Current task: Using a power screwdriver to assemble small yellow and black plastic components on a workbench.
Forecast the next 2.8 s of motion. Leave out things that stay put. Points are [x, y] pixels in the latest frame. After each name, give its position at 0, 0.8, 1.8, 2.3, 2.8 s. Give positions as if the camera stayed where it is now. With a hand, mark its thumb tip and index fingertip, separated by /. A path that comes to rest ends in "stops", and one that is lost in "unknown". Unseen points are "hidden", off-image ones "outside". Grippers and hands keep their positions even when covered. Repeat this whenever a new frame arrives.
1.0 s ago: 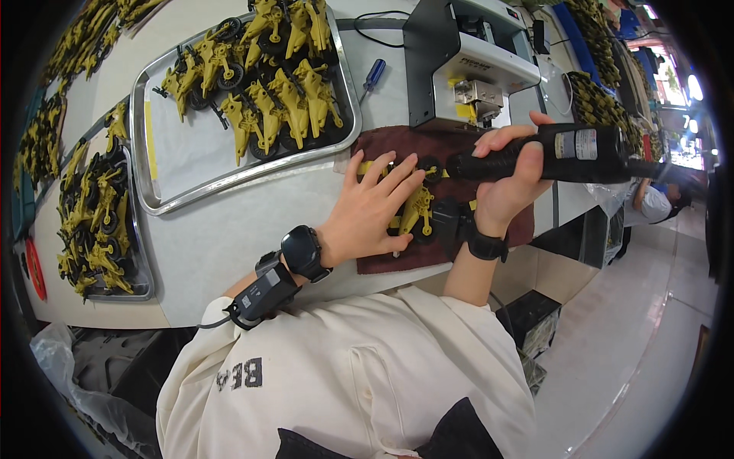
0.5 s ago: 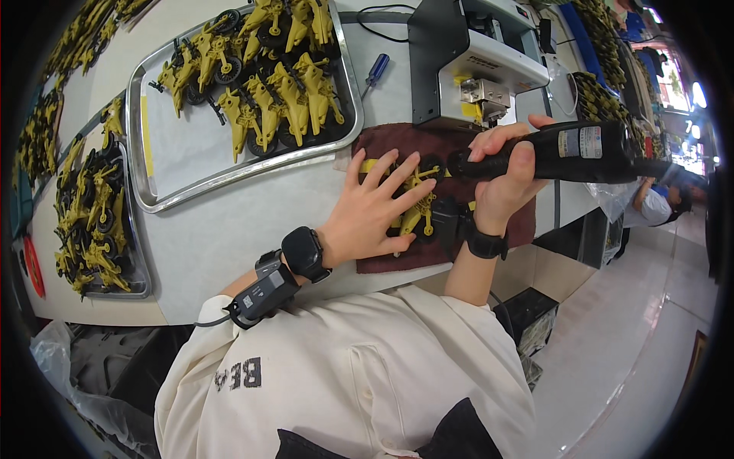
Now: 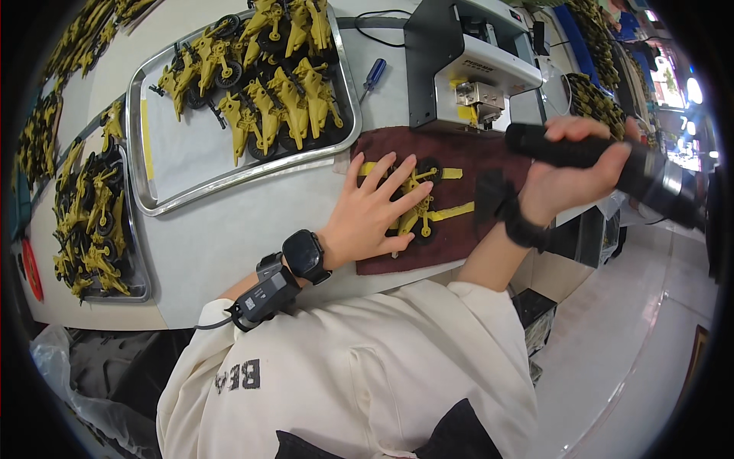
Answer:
black power screwdriver: [602, 161] [530, 199] [569, 181] [540, 224] [521, 218]
right hand: [624, 149]/[621, 114] [494, 197]/[515, 133] [568, 151]/[565, 112] [523, 209]/[541, 167] [506, 206]/[513, 168]

